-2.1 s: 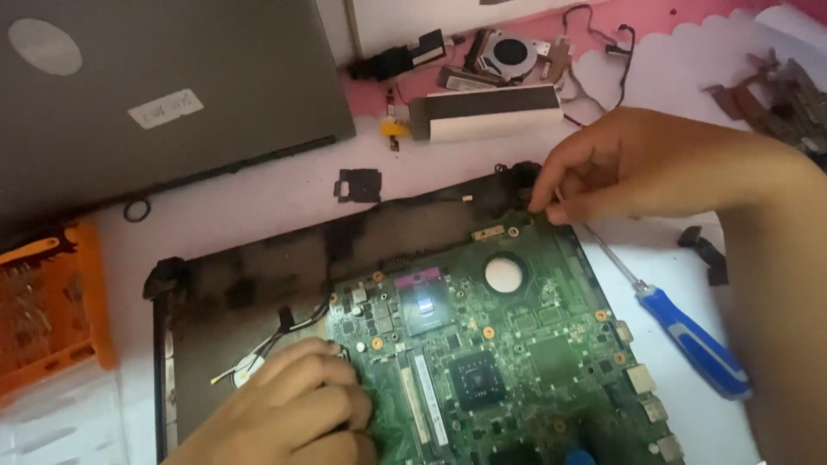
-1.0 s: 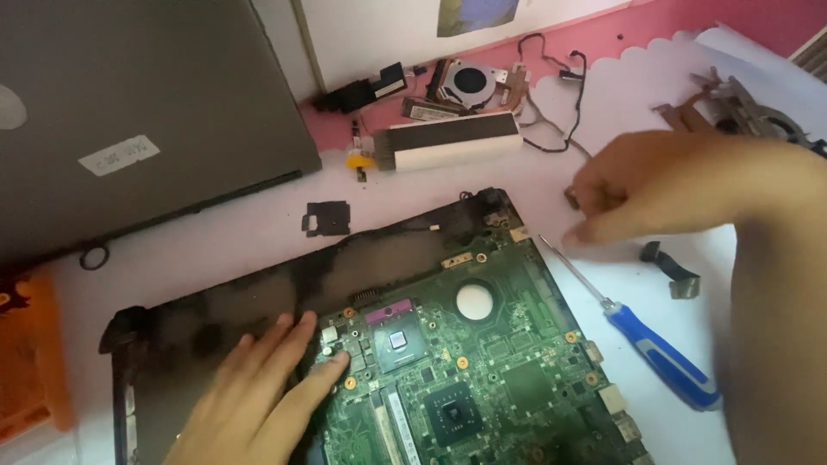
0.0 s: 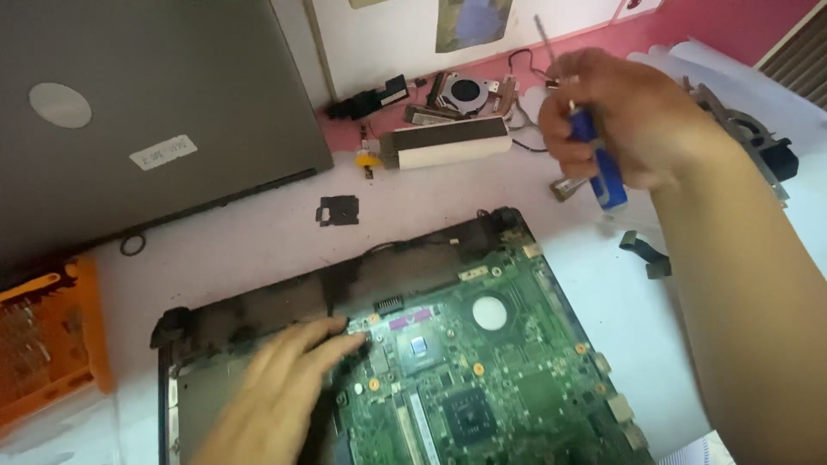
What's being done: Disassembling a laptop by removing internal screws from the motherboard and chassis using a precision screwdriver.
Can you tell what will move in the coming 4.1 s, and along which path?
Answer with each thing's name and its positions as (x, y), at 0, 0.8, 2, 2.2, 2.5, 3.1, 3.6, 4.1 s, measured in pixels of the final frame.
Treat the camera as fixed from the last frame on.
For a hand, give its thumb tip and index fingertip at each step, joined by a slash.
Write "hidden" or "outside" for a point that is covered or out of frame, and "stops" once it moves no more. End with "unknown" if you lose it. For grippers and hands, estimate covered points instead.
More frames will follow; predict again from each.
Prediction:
blue and grey screwdriver: (584, 127) (541, 100) (597, 120) (587, 148) (579, 151) (574, 137) stops
left hand: outside/(365, 332) (390, 427)/(341, 289) (324, 357)/(339, 324) (371, 412)/(383, 333) (386, 427)/(388, 324) (391, 431)/(392, 328) (393, 458)/(397, 326) (392, 457)/(397, 327)
right hand: (560, 100)/(549, 93) (541, 128)/(502, 107) (596, 53)/(584, 97) (589, 63)/(584, 96) (570, 79)/(624, 39) (563, 72)/(624, 46) (569, 73)/(626, 47) (572, 72)/(625, 45)

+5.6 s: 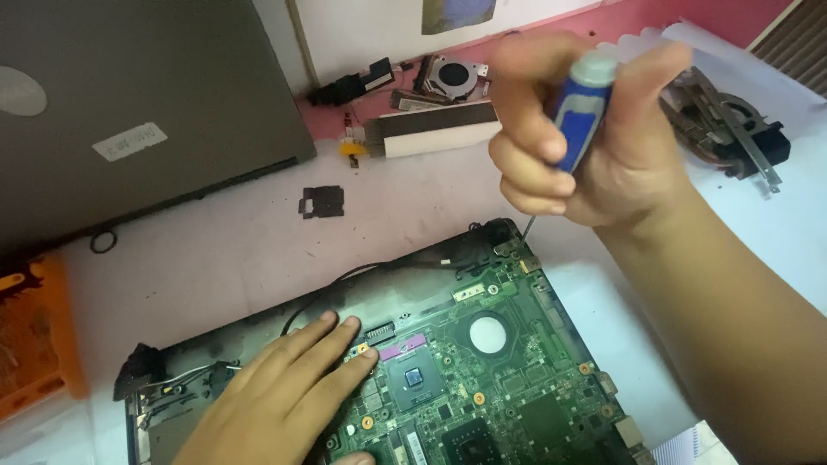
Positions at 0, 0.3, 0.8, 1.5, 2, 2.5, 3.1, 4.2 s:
blue and grey screwdriver: (569, 149) (561, 144) (555, 136) (559, 146) (566, 136) (564, 136) (557, 136) (536, 138)
right hand: (677, 62)/(507, 45) (622, 24)/(548, 83) (650, 21)/(541, 64) (620, 17)/(552, 80) (632, 14)/(561, 77) (621, 15)/(545, 57) (638, 22)/(540, 62) (628, 53)/(515, 72)

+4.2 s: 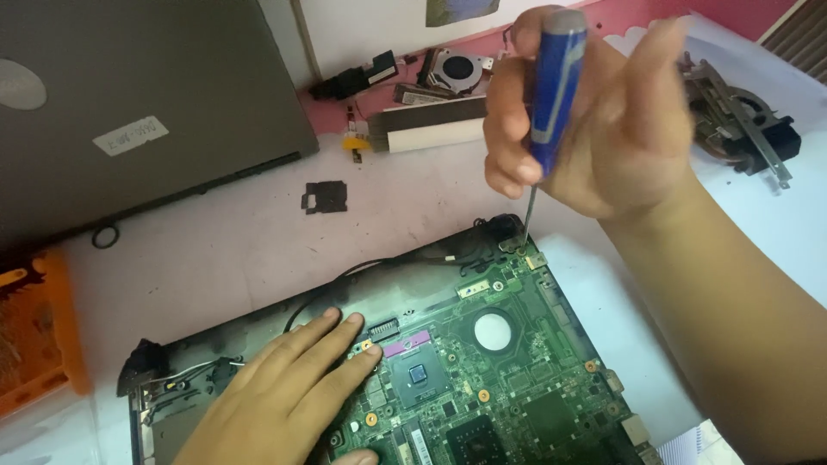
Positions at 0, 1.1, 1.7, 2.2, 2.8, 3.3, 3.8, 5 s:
blue and grey screwdriver: (545, 132) (574, 134) (578, 122) (566, 123) (553, 133) (551, 127) (555, 99) (521, 236)
tiny dark screw: (525, 242) (526, 241) (529, 241) (531, 241) (529, 241) (529, 240) (508, 235) hidden
right hand: (643, 42)/(524, 63) (598, 30)/(560, 93) outside/(556, 67) (656, 17)/(546, 50) (614, 53)/(529, 80) (599, 46)/(522, 70) outside/(554, 27) (529, 262)/(554, 253)

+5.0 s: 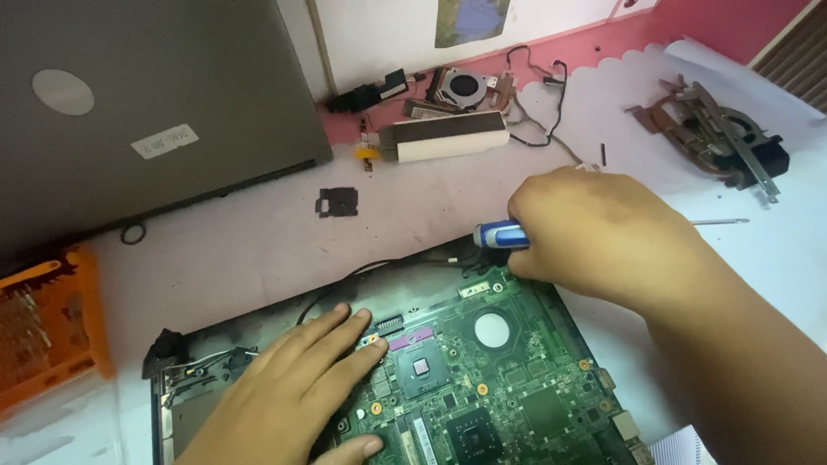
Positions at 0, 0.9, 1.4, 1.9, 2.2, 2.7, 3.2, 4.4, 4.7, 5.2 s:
blue and grey screwdriver: (519, 234) (393, 408) (413, 379) (408, 363) (405, 362) (437, 338) (583, 155) (524, 199) (535, 184) (558, 199)
left hand: (387, 437)/(384, 336) (346, 422)/(352, 375) (304, 448)/(296, 435) outside (135, 409)/(96, 439) (313, 425)/(298, 396) (325, 411)/(315, 386) stops
right hand: (526, 257)/(550, 250) (366, 422)/(362, 384) (388, 416)/(370, 363) (378, 399)/(373, 358) (375, 395)/(374, 355) (403, 366)/(396, 314) (646, 90)/(643, 52) (555, 185)/(537, 110) (547, 128)/(558, 81) (574, 151)/(610, 96)

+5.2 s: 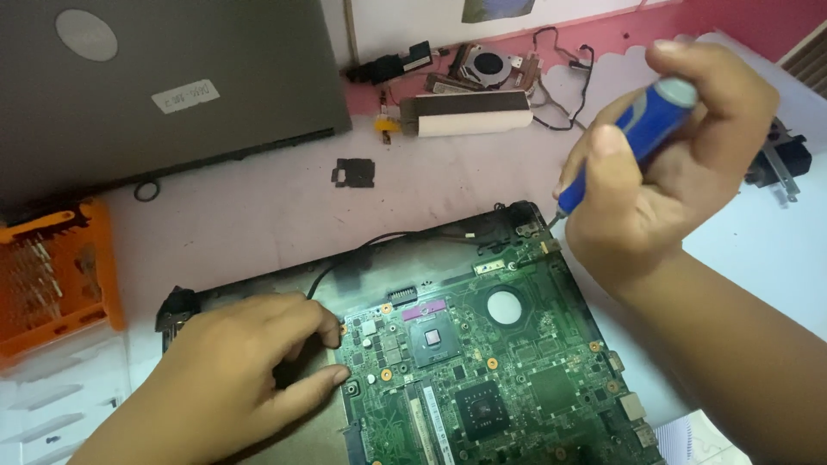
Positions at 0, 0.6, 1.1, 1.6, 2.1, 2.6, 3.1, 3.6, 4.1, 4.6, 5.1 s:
blue and grey screwdriver: (592, 174) (532, 196) (554, 153) (550, 163) (552, 151) (540, 144) (548, 147) (556, 149) (551, 148) (550, 150) (563, 152)
right hand: (614, 125)/(658, 69) (552, 189)/(502, 136) (612, 84)/(530, 136) (640, 95)/(524, 125) (621, 97)/(518, 117) (608, 82)/(506, 115) (626, 79)/(509, 102) (623, 86)/(524, 108) (605, 95)/(519, 101) (589, 98)/(524, 112) (552, 127)/(541, 124)

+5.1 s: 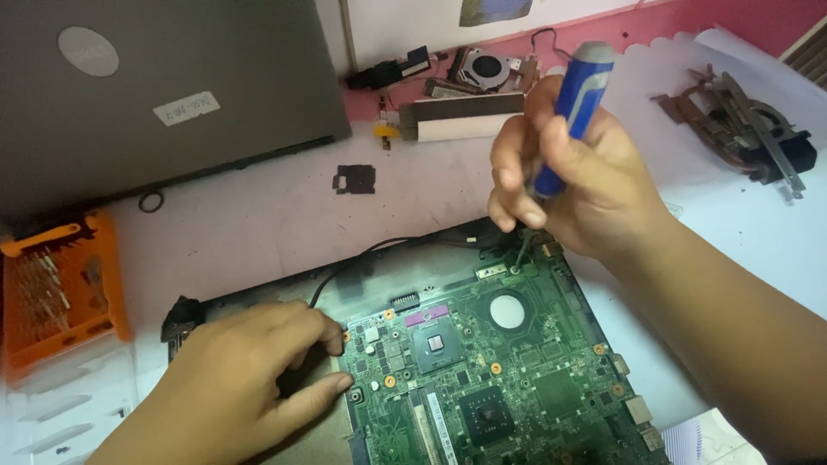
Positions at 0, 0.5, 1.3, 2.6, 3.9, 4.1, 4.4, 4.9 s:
blue and grey screwdriver: (557, 158) (539, 157) (532, 155) (519, 159) (443, 221) (446, 218) (455, 201) (461, 196)
tiny dark screw: (516, 269) (514, 269) (515, 262) (489, 283) (330, 316) (274, 342) hidden hidden
left hand: (339, 381)/(332, 358) (340, 382)/(332, 357) (338, 383)/(330, 358) (336, 382)/(331, 358) (287, 360)/(288, 335) (262, 347)/(258, 343) (74, 390)/(30, 435) (30, 334)/outside
right hand: (545, 133)/(534, 130) (580, 105)/(513, 112) (567, 95)/(524, 108) (559, 87)/(505, 82) (475, 203)/(466, 175) (477, 205)/(470, 170) (489, 186)/(482, 157) (495, 176)/(479, 148)

